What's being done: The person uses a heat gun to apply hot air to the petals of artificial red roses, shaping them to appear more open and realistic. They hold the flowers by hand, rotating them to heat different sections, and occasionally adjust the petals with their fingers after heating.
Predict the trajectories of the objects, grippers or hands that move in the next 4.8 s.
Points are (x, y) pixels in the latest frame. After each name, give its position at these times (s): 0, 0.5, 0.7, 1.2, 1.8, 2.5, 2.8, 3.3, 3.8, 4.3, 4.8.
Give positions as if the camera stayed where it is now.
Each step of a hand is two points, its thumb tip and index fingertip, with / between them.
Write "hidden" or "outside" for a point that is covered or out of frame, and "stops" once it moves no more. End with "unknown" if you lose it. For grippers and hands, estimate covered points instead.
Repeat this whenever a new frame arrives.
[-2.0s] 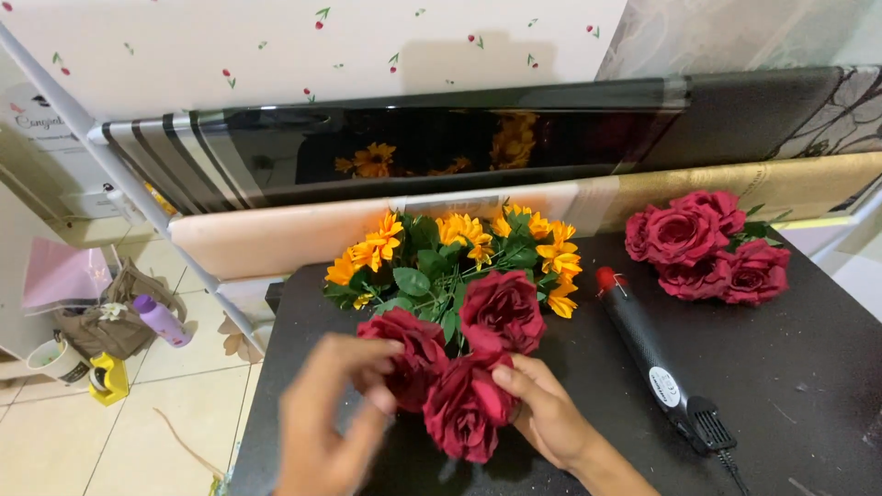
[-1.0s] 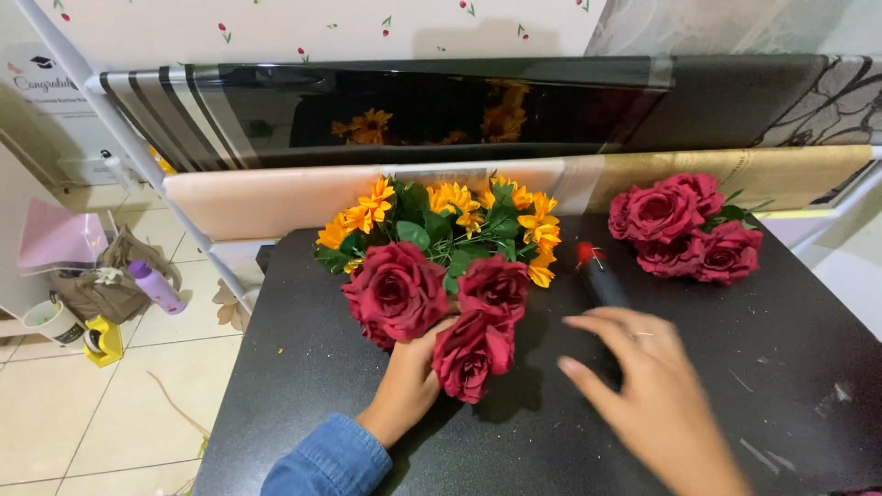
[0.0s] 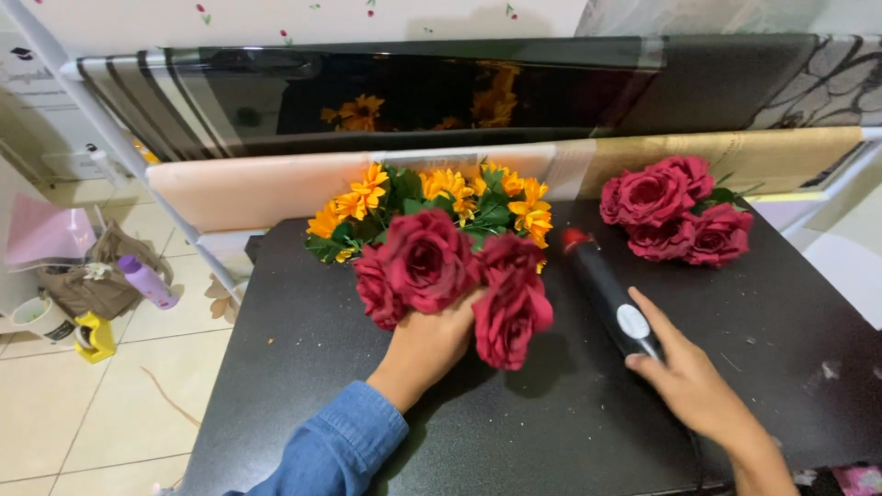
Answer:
bunch of artificial red roses: (455, 282) (416, 275) (416, 271) (426, 272) (430, 262) (424, 260) (421, 258) (413, 255) stops
black heat gun with red nozzle: (619, 306) (691, 412) (672, 438) (680, 425) (691, 386) (646, 401) (647, 402) (647, 402) (628, 397) (627, 398) hidden
left hand: (461, 306)/(479, 276) (447, 300)/(457, 290) (448, 290)/(461, 260) (459, 293)/(478, 264) (468, 276)/(481, 249) (462, 274)/(474, 243) (456, 269)/(464, 239) (450, 270)/(456, 257) (447, 263)/(453, 249) (445, 263)/(454, 253) (437, 268)/(450, 254)
right hand: (635, 364)/(630, 294) outside/(751, 402) outside/(731, 424) (779, 492)/(745, 420) (838, 472)/(741, 384) (764, 472)/(703, 392) (764, 483)/(708, 398) (739, 482)/(707, 401) (722, 486)/(685, 398) (733, 485)/(688, 395) unknown

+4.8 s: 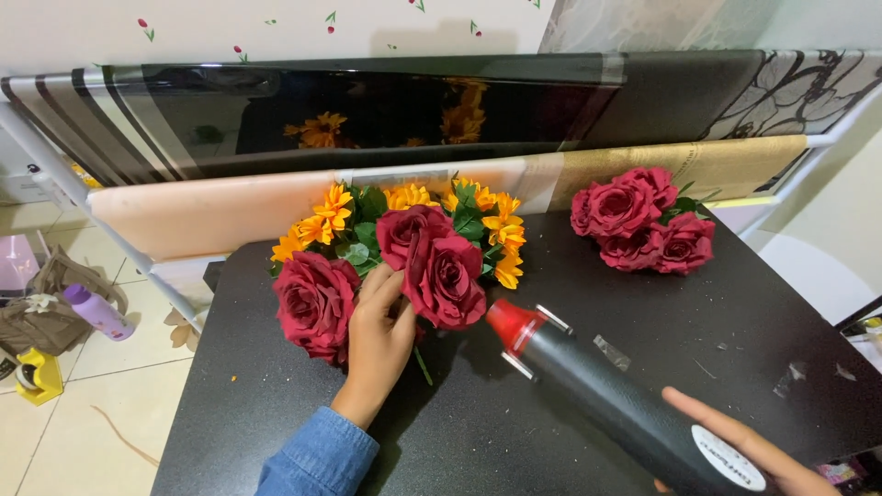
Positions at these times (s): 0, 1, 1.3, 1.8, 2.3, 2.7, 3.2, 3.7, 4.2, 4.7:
black heat gun with red nozzle: hidden hidden (634, 407) (630, 409) (609, 425) (602, 421) (621, 398) (612, 418) (613, 418) (607, 426)
left hand: (411, 294)/(424, 278) (412, 295)/(429, 277) (417, 293)/(426, 267) (408, 300)/(419, 263) (413, 289)/(412, 267) (412, 292)/(412, 265) (413, 293)/(412, 263) (414, 290)/(412, 262) (413, 291)/(414, 265) (414, 291)/(417, 267)

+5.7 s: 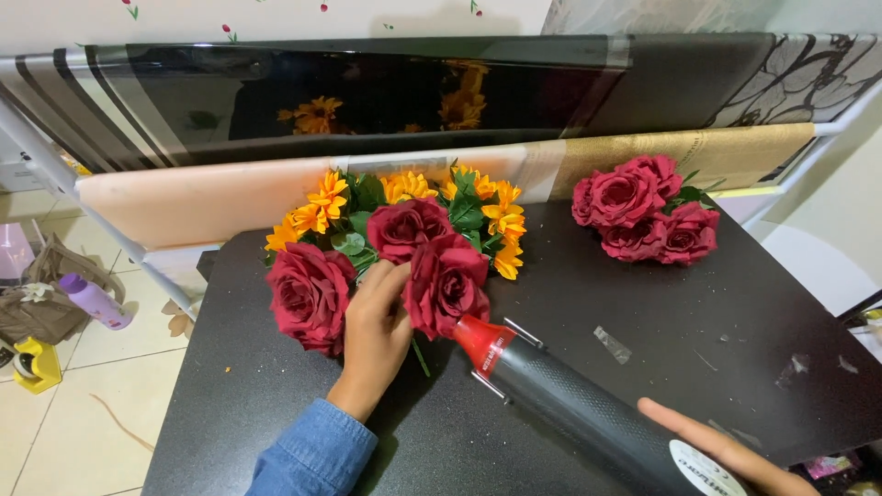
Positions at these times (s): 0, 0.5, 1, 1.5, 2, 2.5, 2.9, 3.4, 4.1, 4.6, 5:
black heat gun with red nozzle: (606, 417) (614, 414) (607, 431) (637, 423) (635, 422) (638, 425) (642, 429) (647, 426) (646, 415) (632, 417) (622, 432)
left hand: (417, 290)/(422, 270) (422, 290)/(424, 274) (422, 292)/(426, 268) (427, 296)/(428, 274) (429, 295)/(431, 275) (423, 300)/(439, 278) (405, 304)/(440, 281) (410, 306)/(444, 280) (410, 300)/(437, 282) (412, 299)/(441, 282) (405, 306)/(439, 282)
right hand: outside/(652, 409) outside/(657, 404) outside/(658, 418) outside/(691, 414) outside/(690, 415) outside/(696, 415) outside/(696, 418) outside/(701, 415) outside/(693, 408) outside/(680, 409) outside/(672, 419)

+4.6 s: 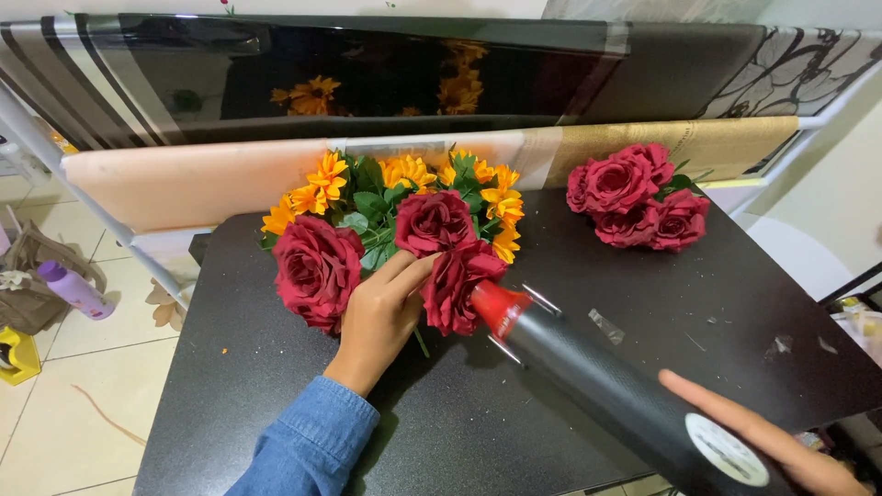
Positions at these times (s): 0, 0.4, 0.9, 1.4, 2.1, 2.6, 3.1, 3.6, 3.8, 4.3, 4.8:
black heat gun with red nozzle: (628, 393) (619, 407) (652, 402) (643, 401) (641, 414) (641, 410) (648, 400) (655, 402) (650, 408) (649, 408) (637, 397)
left hand: (414, 279)/(443, 261) (406, 286)/(441, 261) (415, 280)/(443, 263) (419, 280)/(442, 264) (426, 281)/(444, 266) (428, 283)/(445, 266) (422, 286)/(442, 269) (416, 285)/(436, 268) (414, 285)/(434, 269) (422, 282)/(432, 265) (431, 287)/(431, 262)
right hand: outside/(674, 385) outside/(666, 394) outside/(694, 390) outside/(681, 389) outside/(679, 399) outside/(673, 399) outside/(676, 394) outside/(681, 395) outside/(679, 395) outside/(682, 391) (770, 462)/(652, 367)

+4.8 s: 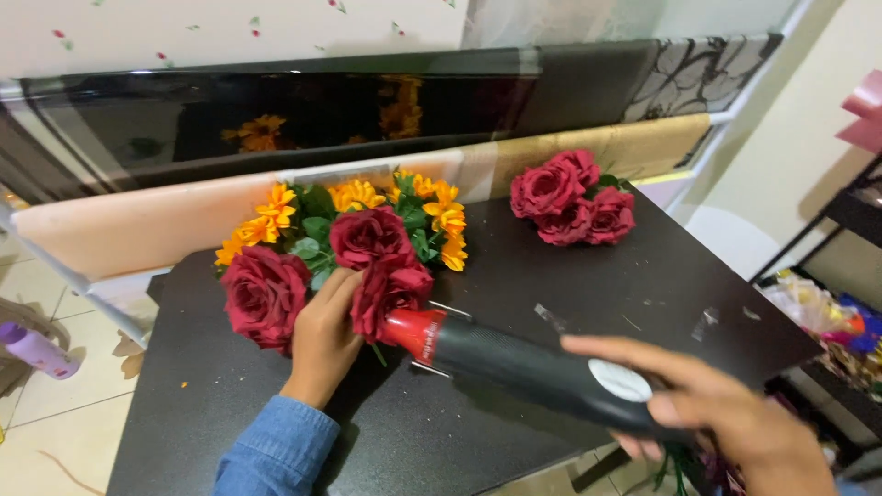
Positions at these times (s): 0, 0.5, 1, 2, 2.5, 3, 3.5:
black heat gun with red nozzle: (551, 372) (516, 319) (546, 350) (569, 345) (563, 332) (563, 349) (575, 340)
left hand: (375, 299)/(373, 275) (362, 298)/(363, 280) (367, 295)/(368, 286) (360, 291)/(364, 282) (365, 290)/(366, 281) (368, 285)/(367, 295) (366, 288)/(368, 280)
right hand: (648, 408)/(568, 346) (590, 346)/(534, 290) (609, 395)/(559, 325) (626, 398)/(586, 324) (613, 387)/(579, 316) (612, 409)/(579, 331) (621, 399)/(593, 321)

